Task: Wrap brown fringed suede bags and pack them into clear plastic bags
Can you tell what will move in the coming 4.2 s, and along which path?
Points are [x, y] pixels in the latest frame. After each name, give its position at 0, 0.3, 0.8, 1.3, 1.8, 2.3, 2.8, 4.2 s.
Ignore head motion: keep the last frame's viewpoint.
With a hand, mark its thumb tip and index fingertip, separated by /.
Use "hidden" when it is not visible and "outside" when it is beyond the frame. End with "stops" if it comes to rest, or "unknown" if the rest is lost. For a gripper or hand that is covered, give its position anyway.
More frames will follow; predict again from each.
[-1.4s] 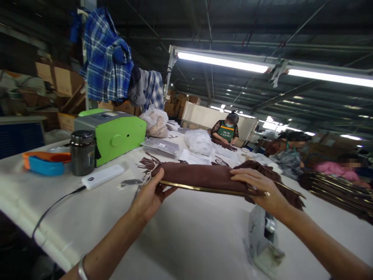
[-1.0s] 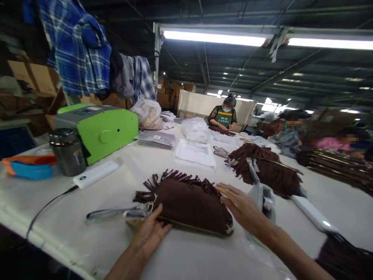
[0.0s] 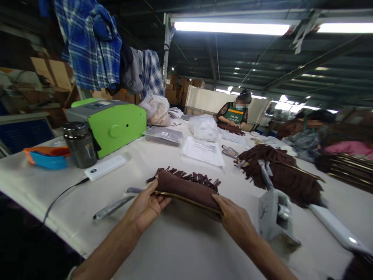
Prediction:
brown fringed suede bag with strap and tag: [188, 192] [202, 154] [194, 214] [195, 218] stops
left hand: [159, 182]/[162, 180] [170, 138]/[174, 137] [162, 208]/[161, 203] [138, 215]/[147, 203] [135, 236]/[142, 227] [134, 212]/[146, 206] [132, 238]/[135, 235] [118, 269]/[135, 242]
right hand: [227, 211]/[212, 196] [237, 163]/[226, 159] [233, 240]/[216, 218] [183, 215]/[181, 192] [177, 223]/[175, 200] [176, 222]/[175, 200] [148, 256]/[143, 258] [126, 227]/[130, 222]

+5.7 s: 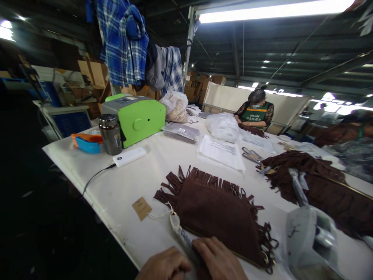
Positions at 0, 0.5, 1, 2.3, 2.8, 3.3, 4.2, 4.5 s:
right hand: [199, 263]/[190, 244] [204, 244]/[200, 247] [161, 231]/[158, 224] [181, 191]/[178, 190] [208, 201]/[204, 194] [226, 205]/[227, 193] [205, 211]/[204, 211] [204, 203]/[201, 204]

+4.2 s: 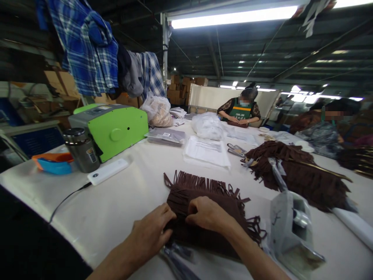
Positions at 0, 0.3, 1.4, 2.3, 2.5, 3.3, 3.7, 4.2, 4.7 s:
brown fringed suede bag with strap and tag: [205, 218] [205, 218] [205, 218] [205, 218] [205, 218] [204, 216] [201, 211] [195, 208] [199, 204]
left hand: [165, 229]/[174, 224] [167, 221]/[177, 216] [156, 186]/[161, 182] [179, 187]/[183, 188] [183, 181]/[187, 180] [194, 199]/[191, 184] [195, 212]/[197, 191] [203, 219]/[213, 225] [202, 223]/[214, 227]
right hand: [190, 218]/[190, 217] [189, 210]/[186, 211] [185, 196]/[185, 201] [200, 190]/[196, 191] [208, 190]/[204, 193] [232, 227]/[232, 209] [239, 212]/[234, 202] [248, 268]/[235, 259] [247, 199]/[226, 190]

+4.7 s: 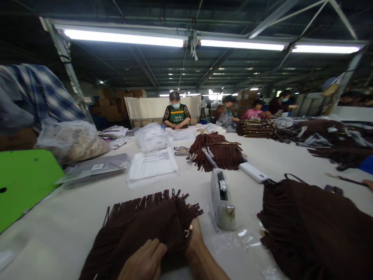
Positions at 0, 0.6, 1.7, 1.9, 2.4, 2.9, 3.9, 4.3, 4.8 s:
brown fringed suede bag with strap and tag: [141, 240] [136, 245] [141, 260] [144, 260] [138, 252] [150, 209] [141, 257] [133, 264] [141, 263]
left hand: [154, 256]/[166, 250] [152, 231]/[155, 212] [107, 259]/[106, 238] [114, 261]/[111, 239] [120, 238]/[124, 218] [116, 208]/[116, 216] unknown
right hand: [186, 199]/[169, 202] [166, 203]/[165, 199] [160, 238]/[169, 214] [161, 230]/[169, 208] [151, 229]/[151, 214] [166, 188]/[171, 193] [160, 259]/[166, 263] [139, 255]/[137, 235] [144, 212]/[141, 201]

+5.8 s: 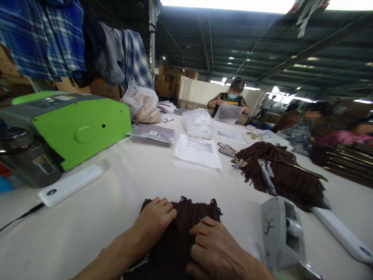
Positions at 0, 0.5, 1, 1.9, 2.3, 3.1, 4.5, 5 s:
left hand: [169, 219]/[172, 222] [164, 233]/[168, 234] [158, 243]/[161, 249] [184, 234]/[187, 230] [173, 232]/[171, 236] [185, 222]/[182, 228] [219, 210]/[215, 207] [218, 224]/[225, 227]
right hand: [185, 269]/[200, 263] [182, 209]/[179, 213] [187, 244]/[184, 252] [191, 201]/[184, 197] [193, 254]/[187, 257] [200, 223]/[199, 227] [219, 276]/[210, 272] [221, 224]/[210, 217]

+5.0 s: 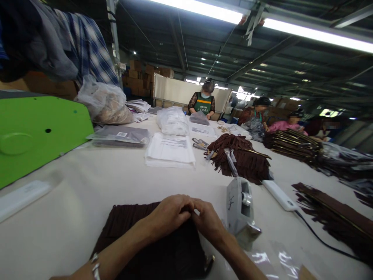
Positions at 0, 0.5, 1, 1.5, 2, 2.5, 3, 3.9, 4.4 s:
left hand: [186, 213]/[192, 213] [180, 209]/[192, 202] [176, 209]/[188, 194] [187, 237]/[196, 213] [123, 197]/[134, 184] outside/[133, 241] outside/[58, 273] outside outside/[63, 266]
right hand: [189, 212]/[179, 208] [193, 242]/[187, 237] [191, 206]/[187, 201] [199, 213]/[198, 215] [194, 229]/[195, 234] [163, 244]/[161, 212] [136, 250]/[137, 248] outside outside

